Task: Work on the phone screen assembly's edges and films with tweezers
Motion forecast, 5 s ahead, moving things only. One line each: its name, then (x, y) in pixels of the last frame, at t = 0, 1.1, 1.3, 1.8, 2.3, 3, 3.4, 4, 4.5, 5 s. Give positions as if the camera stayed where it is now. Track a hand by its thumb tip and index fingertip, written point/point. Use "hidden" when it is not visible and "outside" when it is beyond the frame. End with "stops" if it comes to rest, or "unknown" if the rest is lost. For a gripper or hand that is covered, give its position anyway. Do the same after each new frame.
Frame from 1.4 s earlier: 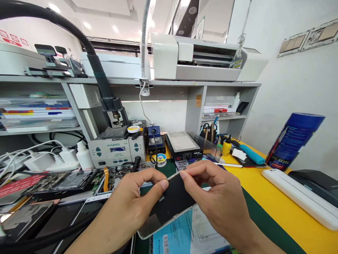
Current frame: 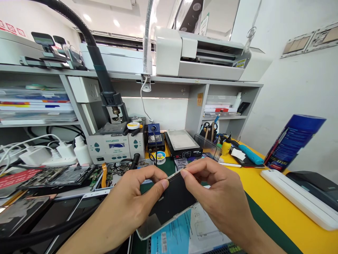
left hand: (171, 180)/(169, 191) (171, 180)/(171, 189) (172, 181)/(171, 190) (173, 180)/(170, 191) (170, 181)/(170, 191) (167, 181)/(167, 193) (168, 178)/(167, 191) (165, 178)/(165, 190) (166, 179)/(165, 190) (163, 168)/(163, 192)
right hand: (185, 172)/(186, 179) (185, 171)/(186, 180) (185, 171)/(186, 178) (186, 172)/(186, 178) (185, 173)/(185, 180) (184, 172)/(185, 178) (182, 170)/(184, 177) (177, 170)/(183, 178) (177, 170)/(182, 178) (179, 166)/(183, 175)

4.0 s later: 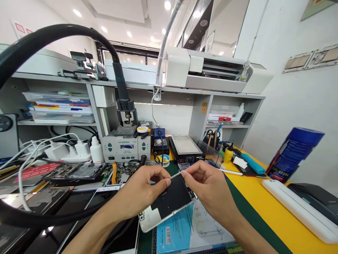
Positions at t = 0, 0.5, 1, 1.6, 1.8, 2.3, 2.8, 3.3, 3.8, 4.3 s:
phone screen assembly: (168, 200) (168, 201) (168, 200) (166, 178) (160, 160) (135, 138) (127, 135) stops
left hand: (172, 177)/(171, 188) (173, 177)/(171, 188) (172, 168)/(170, 189) (165, 164)/(165, 170) (156, 154)/(156, 156) (123, 141)/(122, 138) (113, 138)/(113, 135) (112, 137)/(113, 135) (112, 137)/(114, 134) (113, 137)/(116, 135)
right hand: (183, 171)/(187, 179) (183, 171)/(186, 179) (184, 168)/(188, 176) (191, 163)/(191, 167) (194, 165)/(193, 170) (184, 164)/(184, 168) (149, 176)/(151, 173) (146, 192)/(147, 185) (141, 194)/(141, 185) (144, 196)/(145, 189)

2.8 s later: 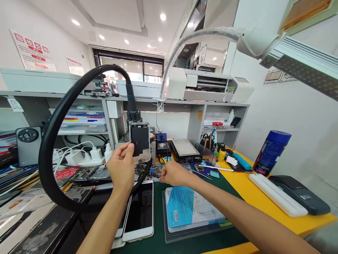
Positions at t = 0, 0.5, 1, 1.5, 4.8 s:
phone screen assembly: (140, 142) (141, 143) (141, 143) (141, 144) (116, 142)
left hand: (131, 145)/(129, 143) (130, 144)/(129, 142) (131, 144)/(130, 142) (131, 144)/(131, 142) (105, 143)/(104, 143)
right hand: (158, 174)/(158, 172) (156, 187)/(156, 182) (152, 189)/(151, 182) (154, 190)/(154, 185) unknown

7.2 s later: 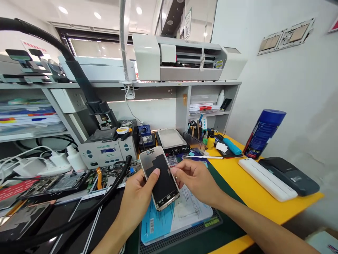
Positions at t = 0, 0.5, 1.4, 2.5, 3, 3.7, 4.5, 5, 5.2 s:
phone screen assembly: (160, 178) (156, 174) (158, 177) (157, 181) (158, 181) (157, 179) (160, 181) (160, 180) (150, 175)
left hand: (160, 170)/(162, 168) (157, 166)/(159, 163) (163, 170)/(165, 167) (155, 170)/(164, 169) (149, 167)/(157, 161) (151, 168)/(159, 170) (160, 180)/(162, 198) (160, 180)/(154, 205) (151, 170)/(153, 182)
right hand: (173, 170)/(173, 176) (172, 180)/(173, 183) (174, 187)/(176, 187) (178, 184)/(179, 184) (177, 184)/(179, 184) (176, 191)/(180, 192) (172, 177)/(175, 178) (172, 174)/(174, 179) (180, 159)/(176, 165)

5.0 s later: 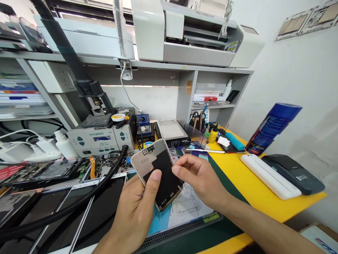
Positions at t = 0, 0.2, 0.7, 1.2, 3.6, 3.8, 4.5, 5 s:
phone screen assembly: (159, 174) (147, 167) (137, 164) (145, 170) stops
metal tweezers: hidden hidden (187, 159) (196, 140) (178, 166) stops
small white brush: (211, 150) (211, 150) (211, 150) hidden (195, 145) (211, 121) (188, 154) (183, 159)
left hand: (159, 174)/(151, 203) (148, 162)/(151, 175) (147, 156)/(145, 153) (154, 161)/(155, 157) (152, 165)/(152, 162) unknown
right hand: (173, 167)/(175, 173) (182, 151)/(177, 157) (186, 155)/(187, 152) (186, 149)/(188, 148) (194, 147)/(194, 143) (203, 132)/(203, 128) (193, 145)/(193, 141) (190, 154)/(189, 149)

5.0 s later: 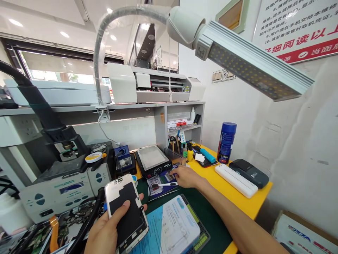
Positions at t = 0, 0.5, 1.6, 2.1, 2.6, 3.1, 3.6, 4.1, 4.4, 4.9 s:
thin metal pry blade: hidden hidden hidden hidden hidden (165, 177) (162, 169) hidden hidden hidden
right hand: (173, 178)/(172, 173) (173, 178)/(173, 172) (173, 177)/(173, 172) (172, 177)/(172, 173) (166, 177)/(168, 172) (164, 177)/(166, 172) (163, 167)/(160, 174) (155, 191)/(154, 191) (154, 199)/(145, 196) (159, 182)/(153, 185)

